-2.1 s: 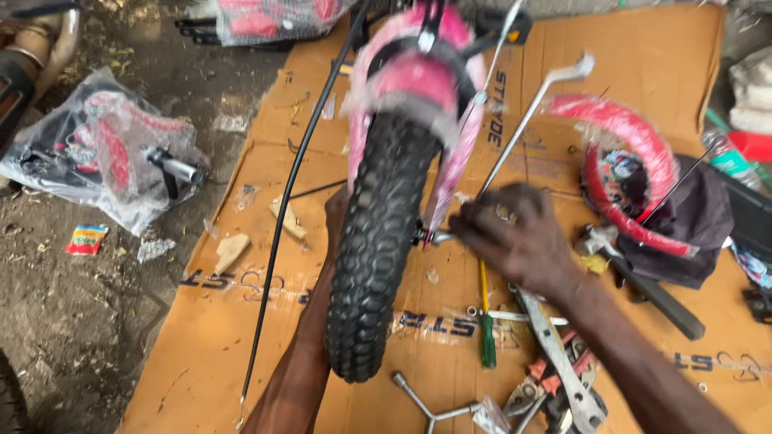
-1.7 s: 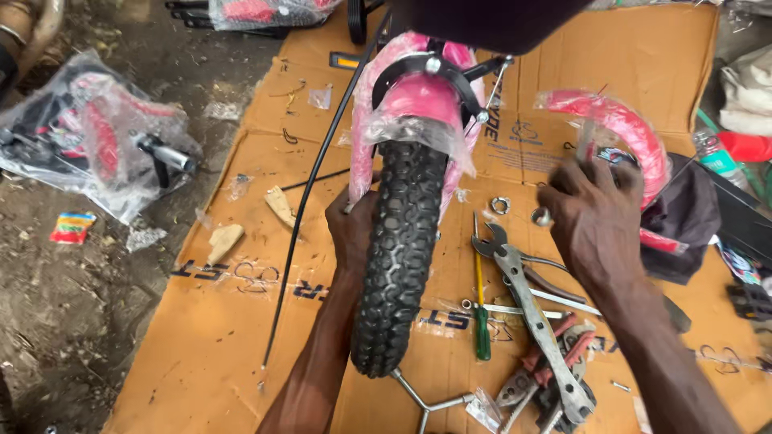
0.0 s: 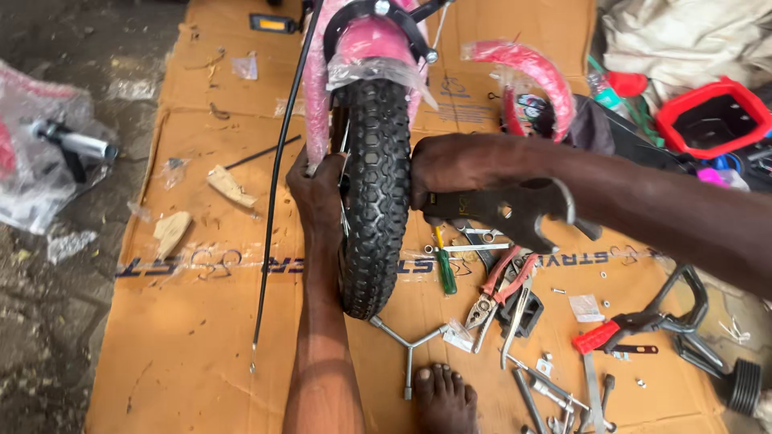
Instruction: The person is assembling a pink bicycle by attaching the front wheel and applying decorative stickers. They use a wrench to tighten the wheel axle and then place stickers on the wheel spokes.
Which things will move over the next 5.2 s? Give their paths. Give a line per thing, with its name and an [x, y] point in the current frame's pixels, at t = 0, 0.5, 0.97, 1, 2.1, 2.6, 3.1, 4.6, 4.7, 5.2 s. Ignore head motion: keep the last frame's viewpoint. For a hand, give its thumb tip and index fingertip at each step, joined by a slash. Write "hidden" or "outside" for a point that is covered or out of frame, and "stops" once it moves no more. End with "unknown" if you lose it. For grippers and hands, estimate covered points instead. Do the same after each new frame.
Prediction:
pink children's bicycle: [372, 87] [357, 89] [354, 88] [355, 89] [351, 90] [360, 87] [373, 88] [364, 70] [360, 84] [367, 69]
flat multi-size spanner: [507, 211] [453, 271] [410, 290] [414, 286] [418, 298] [479, 279] [475, 270] [395, 265] [394, 264] [435, 315]
left hand: [338, 154]/[340, 145] [335, 155]/[339, 130] [336, 162]/[338, 140] [336, 162]/[338, 140] [347, 151]/[352, 138] [347, 156]/[354, 146] [353, 153]/[361, 148] [331, 147]/[339, 144] [333, 148]/[341, 144] [335, 144]/[341, 130]
right hand: [432, 215]/[411, 208] [396, 197]/[402, 219] [406, 204]/[395, 212] [410, 207]/[397, 213] [410, 254]/[395, 269] [480, 238]/[475, 227] [459, 265]/[456, 253] [377, 277]/[394, 242] [377, 270]/[395, 233] [428, 288]/[424, 280]

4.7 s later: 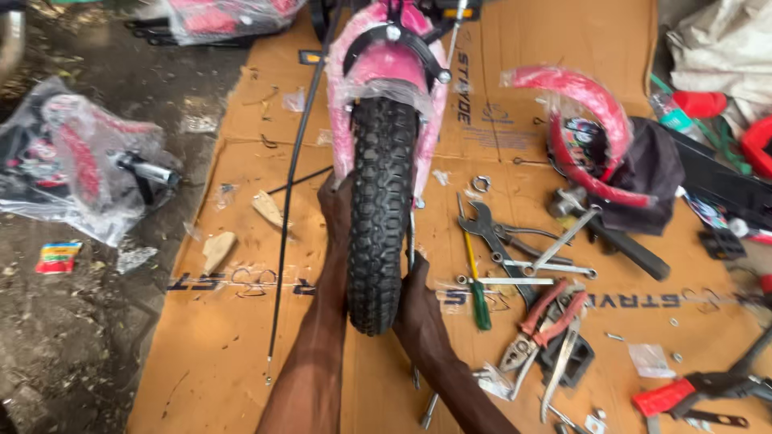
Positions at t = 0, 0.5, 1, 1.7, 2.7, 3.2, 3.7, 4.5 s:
pink children's bicycle: [386, 106] [390, 92] [397, 92] [384, 101] [380, 96] [377, 89] [385, 101] [373, 120]
flat multi-size spanner: [413, 283] [449, 340] [525, 294] [489, 264] [435, 318] [454, 327] [467, 331] [491, 338]
left hand: [358, 167]/[367, 163] [359, 164]/[365, 150] [363, 163]/[363, 158] [360, 170]/[367, 151] [359, 158]/[361, 147] [363, 161]/[357, 145] [339, 101]/[355, 91] [334, 113]/[347, 122]
right hand: [396, 288]/[416, 252] [444, 309]/[443, 302] [446, 246]/[441, 222] [408, 231]/[417, 233] [412, 289]/[417, 239] [438, 309]/[443, 290] [379, 235]/[411, 185] [506, 296]/[499, 270]

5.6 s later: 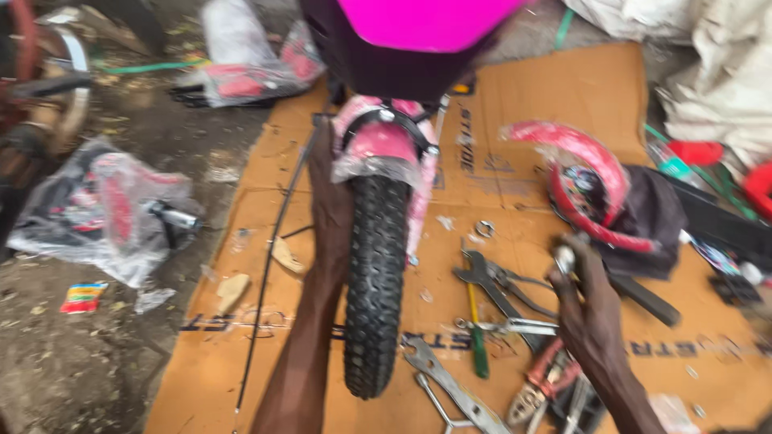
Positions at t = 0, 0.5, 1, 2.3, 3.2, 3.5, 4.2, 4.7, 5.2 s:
pink children's bicycle: [384, 163] [354, 172] [371, 166] [370, 166] [402, 170] [347, 165] [351, 159] [362, 163] [365, 162]
long offset ring wrench: [569, 283] [444, 345] [421, 335] [468, 232] [457, 240] [409, 246] [468, 283] [410, 305] [452, 237]
left hand: [371, 178]/[327, 133] [351, 193]/[314, 163] [327, 193]/[295, 172] [340, 179]/[318, 166] [328, 174]/[310, 164] [332, 175]/[315, 167] [334, 173]/[321, 168] [342, 176]/[331, 172] [340, 175]/[332, 173]
right hand: [562, 279]/[565, 255] [440, 275]/[427, 290] [424, 269]/[408, 277] [440, 271]/[440, 266] [444, 260]/[442, 272] [401, 254]/[408, 254] [462, 280]/[462, 255] [401, 304]/[415, 271] [432, 241]/[430, 239]

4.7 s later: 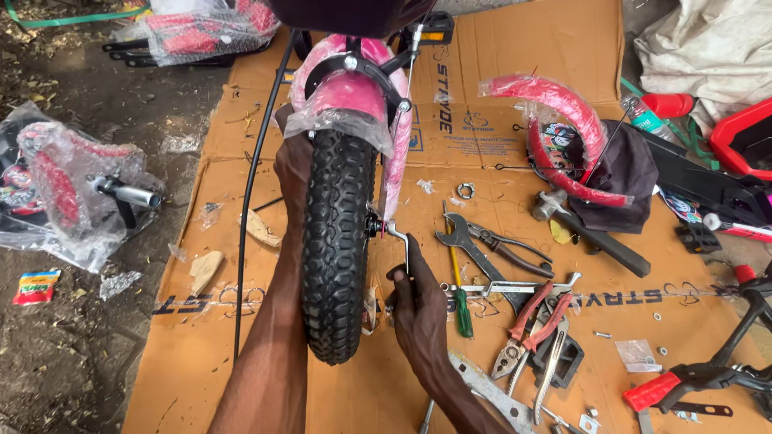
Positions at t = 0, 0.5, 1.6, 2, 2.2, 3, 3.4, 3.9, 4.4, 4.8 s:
pink children's bicycle: [345, 127] [348, 125] [345, 124] [355, 122] [352, 127] [359, 120] [360, 116] [359, 118] stops
long offset ring wrench: [408, 271] [448, 202] [488, 187] [412, 309] [410, 308] [443, 250] [410, 182] [412, 185] [416, 190] [454, 280]
left hand: [324, 142]/[312, 138] [323, 141]/[313, 139] [316, 143]/[311, 145] [310, 137]/[305, 137] [307, 138]/[301, 133] [309, 139]/[293, 103] [310, 138]/[293, 104] [310, 134]/[294, 105] [313, 139]/[311, 148] [309, 138]/[297, 115]
right hand: [398, 272]/[409, 238] [428, 206]/[424, 204] [476, 190]/[474, 183] [409, 269]/[410, 243] [404, 261]/[402, 236] [428, 238]/[422, 225] [418, 179]/[422, 209] [632, 205]/[646, 202] [426, 229]/[412, 208] [449, 225]/[436, 225]

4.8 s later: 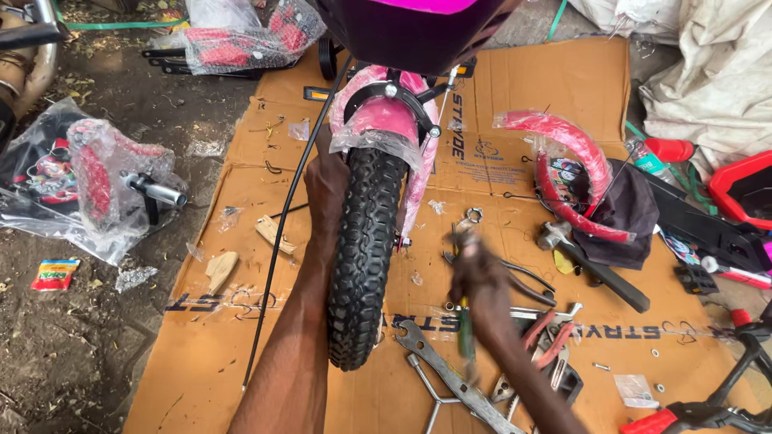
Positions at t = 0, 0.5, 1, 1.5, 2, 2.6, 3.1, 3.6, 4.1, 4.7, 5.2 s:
pink children's bicycle: [380, 142] [384, 144] [387, 140] [387, 144] [387, 144] [395, 146] [382, 135] [384, 140] [382, 133] [395, 138] [421, 130]
long offset ring wrench: [466, 301] [412, 307] [410, 308] [426, 334] [408, 315] [435, 338] [411, 285] [407, 314] [402, 307] [424, 327] [486, 313]
left hand: [333, 153]/[324, 130] [333, 155]/[321, 122] [359, 146]/[337, 127] [355, 150]/[340, 133] [345, 146]/[339, 134] [341, 154]/[342, 133] [360, 141]/[335, 131] [350, 146]/[339, 127] [361, 155]/[340, 142] [347, 150]/[340, 136] [412, 162]/[363, 133]
right hand: [465, 247]/[452, 246] [429, 250]/[402, 264] [420, 246]/[408, 274] [431, 249]/[416, 269] [418, 246]/[408, 269] [426, 245]/[424, 270] [418, 241]/[400, 260] [421, 248]/[406, 274] [414, 246]/[408, 278] [426, 241]/[416, 267] [439, 311]/[481, 280]

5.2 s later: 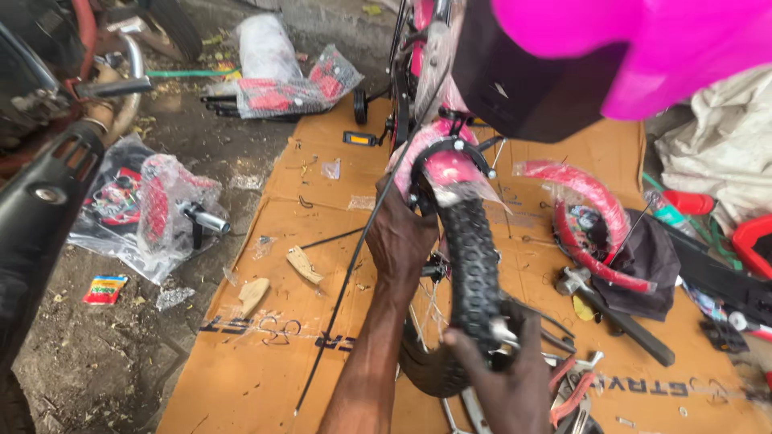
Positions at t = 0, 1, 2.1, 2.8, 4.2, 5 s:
long offset ring wrench: [507, 344] [547, 390] [537, 364] [453, 369] [375, 279] [418, 337]
left hand: [439, 199]/[397, 172] [440, 201]/[430, 211] [441, 180]/[425, 164] [422, 203]/[396, 186] [431, 199]/[392, 178] [429, 195]/[413, 181]
right hand: [461, 338]/[501, 311] [527, 271]/[561, 250] [528, 339]/[533, 332] [490, 319]/[473, 319] [259, 312]/[279, 299] [367, 407]/[381, 376]

